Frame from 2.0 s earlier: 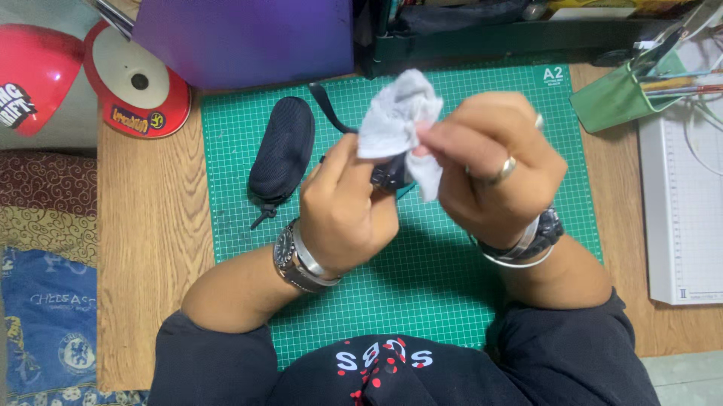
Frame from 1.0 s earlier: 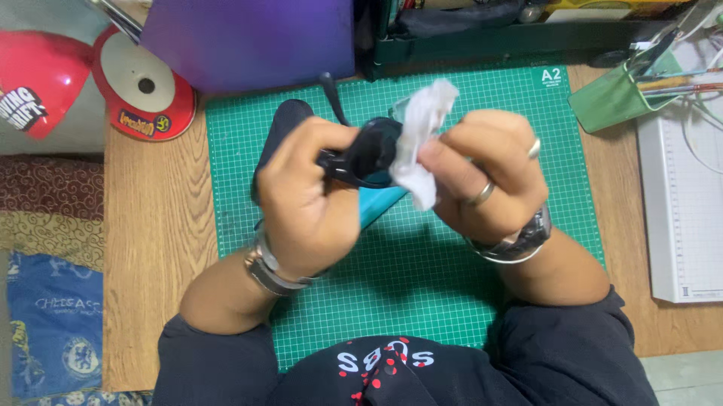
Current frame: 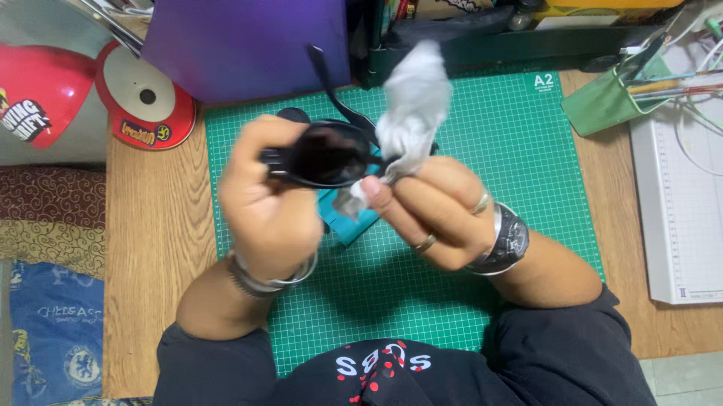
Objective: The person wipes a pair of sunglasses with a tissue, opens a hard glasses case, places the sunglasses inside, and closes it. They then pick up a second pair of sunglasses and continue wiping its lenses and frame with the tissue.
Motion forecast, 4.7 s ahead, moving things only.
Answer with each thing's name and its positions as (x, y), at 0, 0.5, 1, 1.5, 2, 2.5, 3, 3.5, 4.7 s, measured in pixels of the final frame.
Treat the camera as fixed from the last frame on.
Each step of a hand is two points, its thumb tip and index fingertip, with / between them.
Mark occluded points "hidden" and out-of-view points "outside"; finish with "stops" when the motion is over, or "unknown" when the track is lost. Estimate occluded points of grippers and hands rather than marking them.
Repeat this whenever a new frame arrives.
black sunglasses: (356, 158) (365, 156) (366, 165) (390, 176) (417, 172) (412, 169) (388, 137) (371, 150) (363, 141)
white tissue: (409, 118) (427, 122) (415, 156) (459, 148) (489, 123) (459, 134) (421, 143) (400, 116) (382, 165)
left hand: (312, 160)/(317, 142) (332, 156)/(330, 146) (322, 145)/(322, 133) (329, 137)/(327, 123) (345, 163)/(355, 150) (342, 143)/(350, 112) (350, 146)/(380, 129) (359, 146)/(361, 124) (366, 199)/(360, 108)
right hand: (390, 180)/(370, 183) (410, 165)/(395, 169) (443, 143)/(446, 136) (466, 124)/(466, 118) (506, 91)/(500, 94) (478, 100)/(476, 109) (443, 129)/(451, 121) (386, 170)/(384, 156) (374, 160)/(366, 167)

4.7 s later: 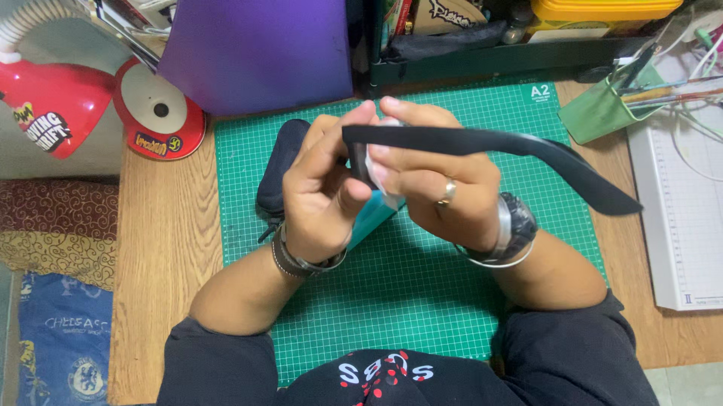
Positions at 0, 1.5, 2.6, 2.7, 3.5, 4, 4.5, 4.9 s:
black sunglasses: (364, 147) (364, 126) (342, 101) (344, 101) (349, 105) (342, 97) (354, 115) (352, 164)
white tissue: (382, 169) (400, 150) (381, 97) (391, 101) (408, 95) (409, 85) (425, 69) (389, 91)
left hand: (366, 201)/(361, 116) (378, 169)/(374, 102) (330, 130)/(300, 71) (322, 133)/(298, 73) (338, 145)/(303, 87) (327, 142)/(279, 71) (361, 177)/(296, 85) (372, 132)/(352, 120)
right hand: (374, 165)/(366, 171) (386, 155)/(380, 148) (393, 122)/(376, 106) (392, 118)/(383, 110) (397, 114)/(386, 101) (396, 124)/(411, 96) (426, 92)/(426, 63) (399, 105)/(402, 89)

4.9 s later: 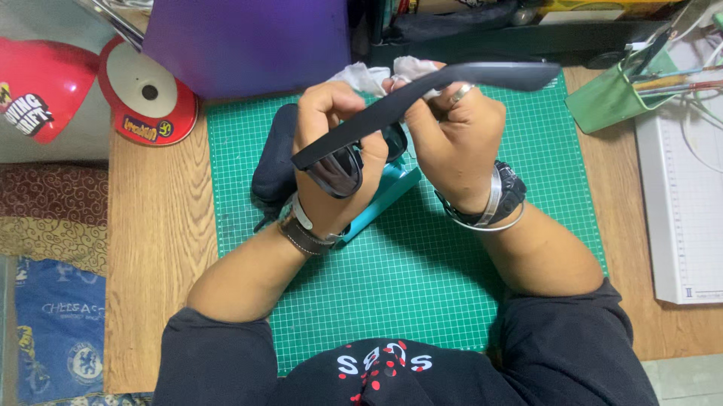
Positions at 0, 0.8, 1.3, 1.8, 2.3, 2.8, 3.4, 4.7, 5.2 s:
black sunglasses: (350, 152) (365, 123) (351, 98) (401, 126) (402, 122) (436, 97) (350, 156) (330, 162) (375, 115)
white tissue: (390, 76) (488, 21) (591, 15) (409, 95) (415, 86) (404, 112) (489, 41) (481, 60) (452, 114)
left hand: (371, 119)/(350, 106) (393, 142)/(329, 83) (379, 113)/(327, 60) (380, 121)/(373, 99) (403, 137)/(378, 93) (364, 121)/(373, 96) (384, 149)/(339, 131) (356, 168)/(332, 124) (365, 162)/(340, 79)
right hand: (401, 90)/(404, 73) (501, 29)/(525, 8) (581, 50)/(582, 22) (415, 128)/(419, 118) (424, 129)/(434, 96) (424, 130)/(419, 101) (548, 27)/(533, 12) (522, 42)/(499, 33) (435, 129)/(450, 130)

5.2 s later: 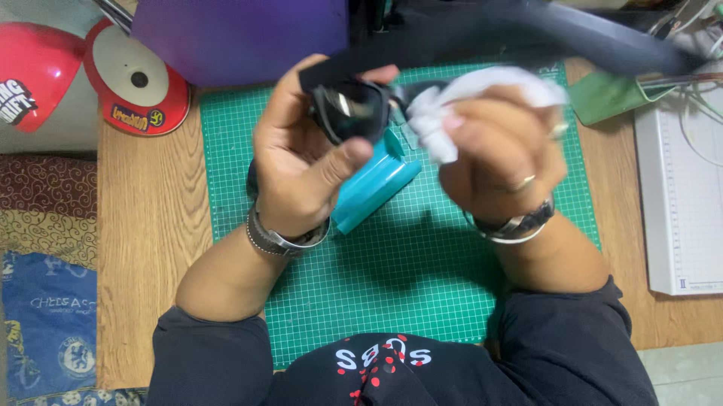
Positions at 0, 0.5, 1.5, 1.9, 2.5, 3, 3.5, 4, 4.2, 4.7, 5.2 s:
black sunglasses: (378, 104) (416, 175) (412, 143) (426, 168) (415, 148) (382, 136) (391, 135) (334, 94) (342, 99) (337, 94) (331, 102)
white tissue: (458, 104) (457, 106) (423, 94) (436, 91) (418, 131) (396, 125) (403, 119) (384, 80) (384, 107) (392, 102) (386, 107)
left hand: (368, 152)/(342, 66) (436, 211)/(407, 139) (437, 186)/(403, 100) (443, 185)/(428, 136) (434, 199)/(412, 112) (413, 194)/(370, 94) (425, 182)/(382, 90) (333, 152)/(276, 61) (314, 155)/(278, 65) (299, 156)/(262, 60) (295, 165)/(258, 72)
right hand: (439, 119)/(456, 120) (415, 160)/(421, 154) (416, 148)/(428, 137) (430, 143)/(435, 125) (419, 141)/(431, 118) (405, 153)/(399, 157) (411, 164)/(413, 148) (368, 136)/(368, 91) (394, 116)/(381, 103) (414, 107)/(388, 91) (388, 121)/(367, 120)

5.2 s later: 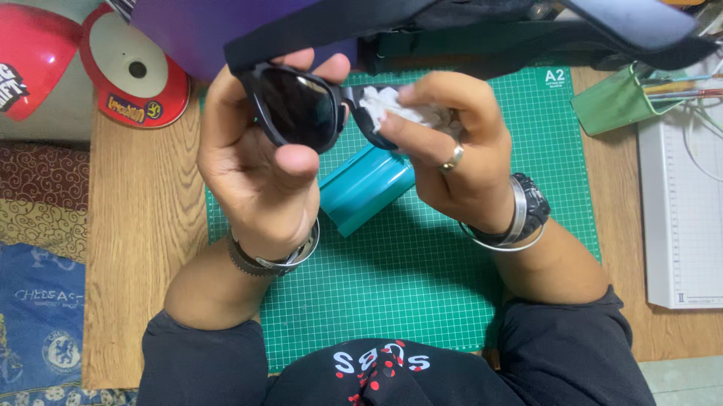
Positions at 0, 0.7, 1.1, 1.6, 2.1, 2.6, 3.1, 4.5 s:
black sunglasses: (341, 101) (358, 109) (354, 113) (372, 133) (394, 160) (425, 152) (405, 168) (381, 169)
white tissue: (395, 109) (404, 111) (411, 112) (399, 71) (418, 146) (475, 174) (434, 133) (430, 168)
left hand: (302, 166)/(266, 67) (301, 156)/(287, 75) (337, 169)/(307, 65) (378, 177)/(337, 98) (374, 194)/(353, 134) (421, 211)/(404, 104) (404, 184)/(382, 154) (407, 231)/(371, 157)
right hand: (396, 124)/(376, 121) (429, 119)/(409, 123) (431, 108)/(426, 114) (401, 138)/(396, 99) (408, 151)/(432, 141) (452, 199)/(436, 188) (412, 210)/(467, 125) (397, 248)/(392, 179)

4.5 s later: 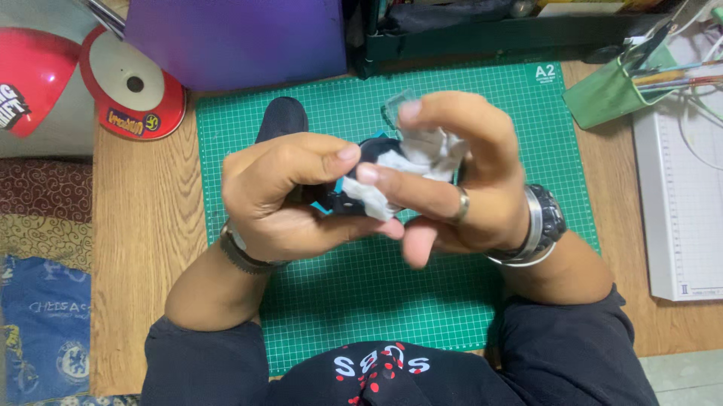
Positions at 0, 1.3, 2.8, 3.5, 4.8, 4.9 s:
black sunglasses: (364, 169) (382, 195) (391, 170) (372, 172) (353, 190) (353, 187)
white tissue: (412, 167) (431, 152) (429, 157) (419, 148) (419, 170) (419, 172)
left hand: (394, 230)/(351, 158) (414, 225)/(377, 174) (408, 228)/(364, 158) (412, 210)/(385, 118) (381, 263)/(368, 148) (383, 265)/(374, 150)
right hand: (384, 247)/(374, 178) (394, 192)/(401, 175) (395, 179)/(425, 172) (398, 169)/(417, 160) (398, 191)/(387, 186) (401, 202)/(384, 201)

